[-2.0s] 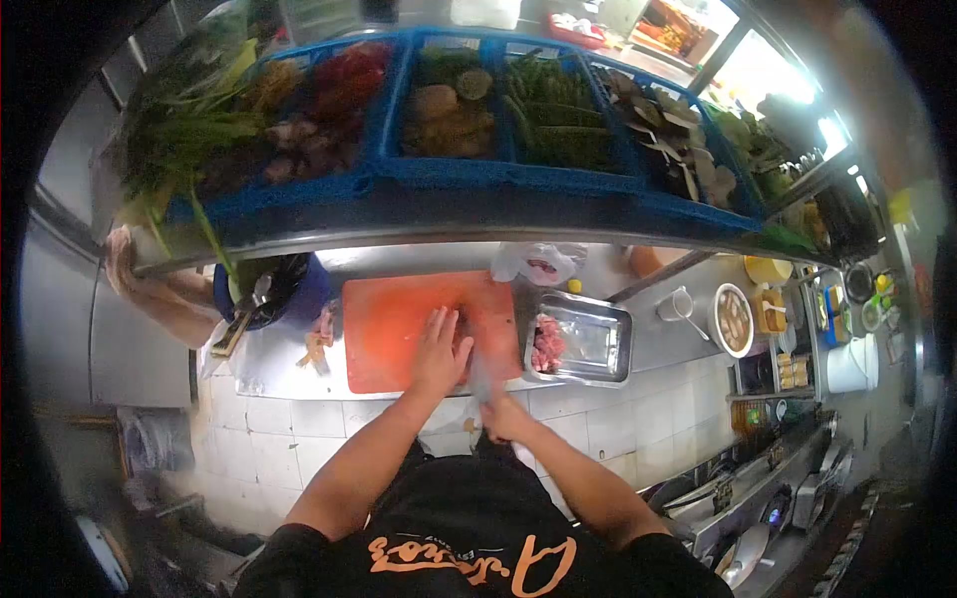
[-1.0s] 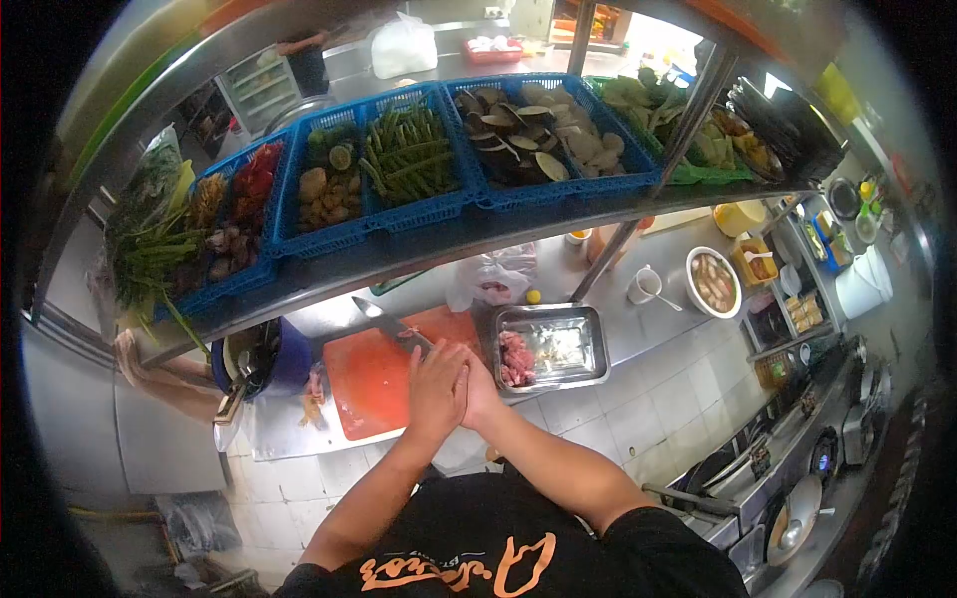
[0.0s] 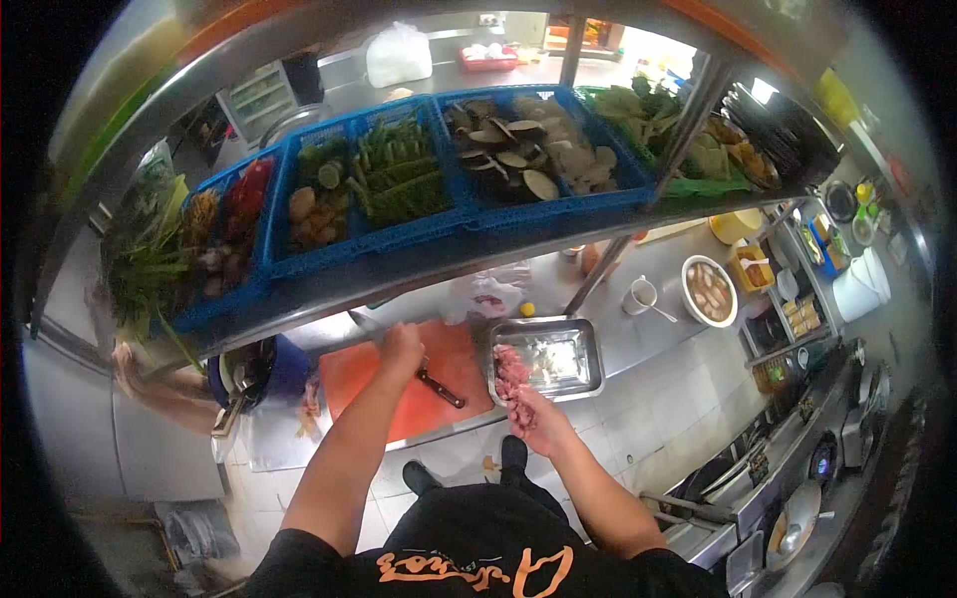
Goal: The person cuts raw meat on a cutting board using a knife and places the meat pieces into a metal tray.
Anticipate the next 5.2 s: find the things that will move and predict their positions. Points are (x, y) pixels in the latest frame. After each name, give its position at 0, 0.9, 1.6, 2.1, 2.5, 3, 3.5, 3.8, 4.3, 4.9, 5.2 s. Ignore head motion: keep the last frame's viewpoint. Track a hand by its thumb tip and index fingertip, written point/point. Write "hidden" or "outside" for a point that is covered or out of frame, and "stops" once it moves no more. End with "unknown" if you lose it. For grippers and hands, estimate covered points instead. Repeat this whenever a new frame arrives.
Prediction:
black-handled chef's knife: (417, 372) (417, 372) (417, 372) (417, 372) (417, 372) (417, 372) (349, 377) (303, 398) (309, 406) (325, 420) (331, 421)
handful of sliced raw meat: (519, 407) (520, 355) hidden hidden hidden hidden hidden hidden hidden hidden hidden
dark red raw meat chunk: hidden hidden hidden hidden hidden (400, 374) (399, 391) (392, 391) (394, 391) (366, 408) (339, 409)
crumpled clear plastic wrap: hidden hidden hidden hidden hidden (400, 374) (401, 385) (394, 378) (400, 379) (368, 399) (346, 394)
left hand: (415, 341)/(412, 337) (542, 390)/(542, 381) (470, 331)/(467, 323) (504, 299)/(500, 290) (505, 291)/(498, 283) (401, 372)/(392, 381) (400, 405)/(398, 404) (389, 397)/(394, 406) (387, 399)/(391, 407) (357, 400)/(367, 402) (330, 394)/(332, 397)
right hand: (523, 390)/(517, 393) (533, 355)/(520, 365) (502, 349)/(503, 326) (605, 443)/(614, 432) (614, 453)/(620, 444) (560, 406)/(555, 395) (428, 393)/(422, 374) (435, 407)/(440, 391) (430, 419)/(435, 407) (444, 433)/(453, 421) (446, 440)/(453, 426)

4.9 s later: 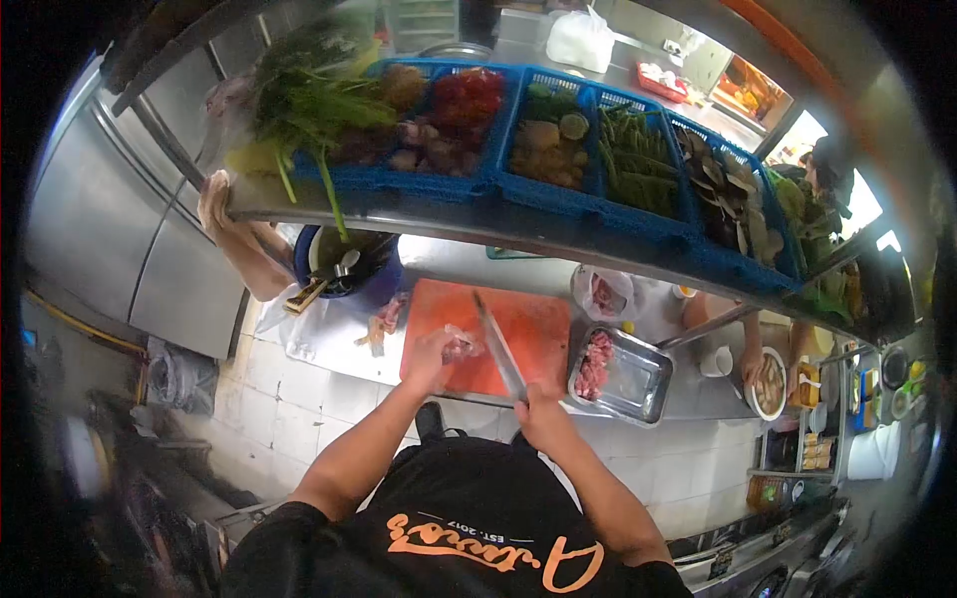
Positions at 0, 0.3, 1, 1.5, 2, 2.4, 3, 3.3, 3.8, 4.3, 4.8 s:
black-handled chef's knife: (501, 351) (505, 356) (517, 376) (494, 376) (498, 334) (498, 356) (533, 369) (523, 375) (524, 371) (525, 365) (506, 336)
dark red raw meat chunk: (455, 348) (436, 338) (471, 354) (464, 357) (471, 355) (477, 356) (500, 362) (503, 368) stops
fatty raw meat chunk: hidden (461, 348) (528, 331) stops
crumpled clear plastic wrap: (461, 341) (449, 327) (454, 322) (463, 350) (465, 347) (463, 328) (435, 306) stops
left hand: (450, 337)/(458, 343) (434, 320)/(436, 324) (467, 340)/(457, 326) (467, 356)/(463, 358) (461, 356)/(461, 364) (447, 328)/(461, 328) (484, 356)/(478, 343) (495, 367)/(503, 355) (503, 370)/(504, 358) stops
right hand: (520, 404)/(531, 397) (519, 411)/(529, 401) (537, 423)/(546, 407) (526, 424)/(533, 408) (519, 379)/(522, 372) (520, 408)/(525, 398) (544, 419)/(552, 391) (543, 422)/(550, 404) (547, 425)/(553, 406) (548, 420)/(554, 403) (523, 393)/(528, 378)

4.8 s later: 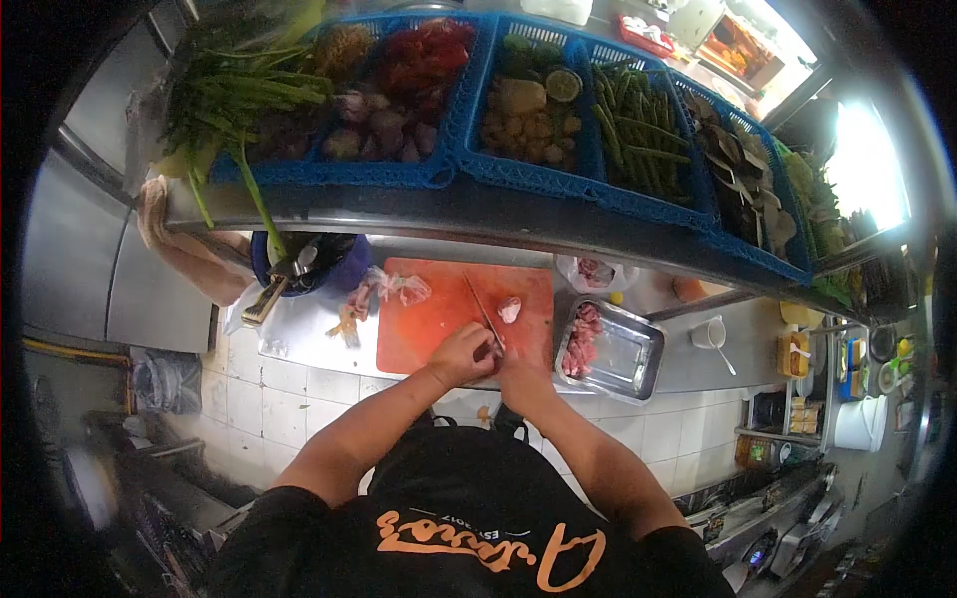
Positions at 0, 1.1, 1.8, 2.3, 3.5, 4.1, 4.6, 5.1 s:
black-handled chef's knife: (487, 321) (490, 324) (485, 319) (557, 345) (493, 364) (466, 327) (485, 356) (461, 325)
left hand: (490, 356)/(489, 344) (490, 352)/(486, 342) (488, 348)/(486, 341) (490, 353)/(505, 335) (470, 360)/(471, 349) stops
right hand: (509, 376)/(513, 359) (519, 375)/(522, 361) (508, 376)/(509, 362) (560, 398)/(569, 379) (535, 410)/(532, 390) (498, 378)/(499, 366) (524, 406)/(521, 385) (491, 377)/(492, 364)

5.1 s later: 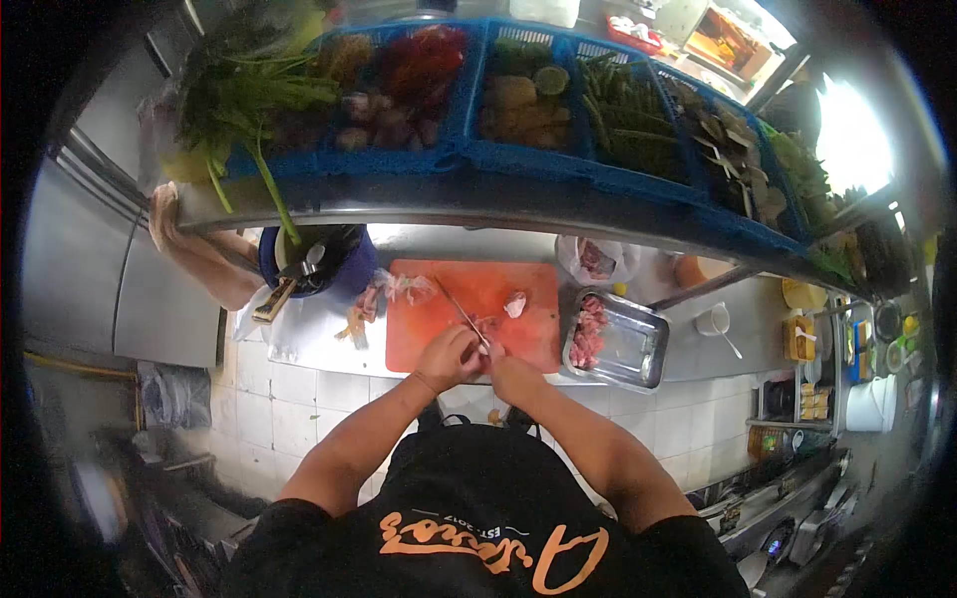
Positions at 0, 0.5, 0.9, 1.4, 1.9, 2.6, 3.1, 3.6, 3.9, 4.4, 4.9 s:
black-handled chef's knife: (468, 320) (483, 345) (470, 329) (539, 311) (564, 303) (564, 303) (564, 303) (564, 303) (564, 303) (557, 301) (535, 321)
dark red raw meat chunk: (483, 341) (481, 339) (481, 337) (487, 337) (495, 344) (553, 347) (604, 348) (616, 340) (596, 358) stops
fatty raw meat chunk: (516, 303) (516, 303) (516, 303) (516, 303) (516, 303) (516, 303) (516, 303) (518, 305) (511, 303) (486, 321) (488, 338)
left hand: (475, 354)/(474, 342) (472, 351)/(471, 342) (473, 352)/(472, 343) (491, 345)/(483, 319) (502, 341)/(498, 334) (581, 369)/(585, 356) (595, 350)/(598, 323) (540, 320)/(537, 303) (520, 310)/(514, 294) (494, 332)/(504, 320) (491, 344)/(493, 335)
right hand: (500, 371)/(500, 359) (519, 409)/(520, 382) (502, 377)/(502, 366) (534, 367)/(536, 363) (510, 409)/(506, 397) (579, 339)/(566, 338) (609, 333)/(587, 331) (624, 336)/(620, 340) (605, 358)/(608, 357) (532, 356)/(533, 346) (542, 370)/(551, 354)

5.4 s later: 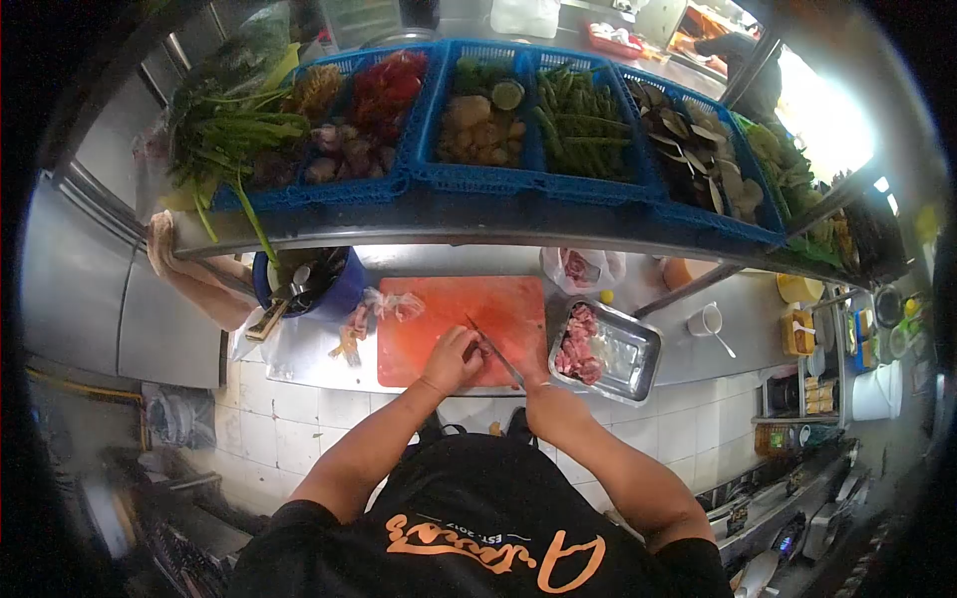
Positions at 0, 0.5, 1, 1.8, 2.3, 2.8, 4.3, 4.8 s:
black-handled chef's knife: (499, 356) (495, 357) (488, 336) (482, 350) (499, 363) (515, 355) (502, 357) (487, 315)
right hand: (531, 398)/(535, 390) (521, 400)/(522, 383) (524, 384)/(526, 376) (517, 389)/(515, 383) (541, 398)/(540, 384) (548, 403)/(551, 386) (538, 405)/(538, 388) (513, 363)/(512, 344)

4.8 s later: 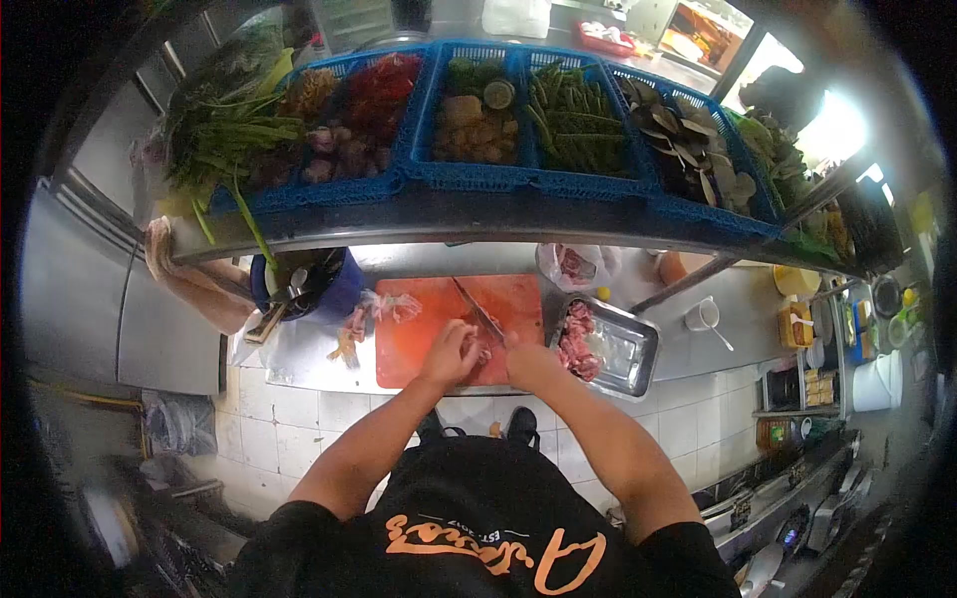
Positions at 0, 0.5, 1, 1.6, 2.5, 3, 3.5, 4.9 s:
black-handled chef's knife: (484, 314) (500, 360) (479, 329) (464, 329) (475, 347) (475, 347) (486, 360) (478, 331)
fatty raw meat chunk: (478, 348) (479, 349) (476, 350) (478, 353) (479, 355) (483, 353) (484, 354) (496, 334)
left hand: (477, 344)/(474, 339) (474, 350)/(472, 342) (471, 356)/(468, 348) (470, 361)/(469, 354) (470, 370)/(470, 360) (474, 374)/(475, 362) (474, 371)/(473, 362) (480, 345)/(476, 335)
right hand: (512, 361)/(510, 342) (541, 401)/(537, 382) (521, 380)/(520, 368) (500, 376)/(499, 360) (513, 384)/(510, 368) (514, 391)/(516, 382) (519, 411)/(520, 391) (511, 375)/(512, 362)

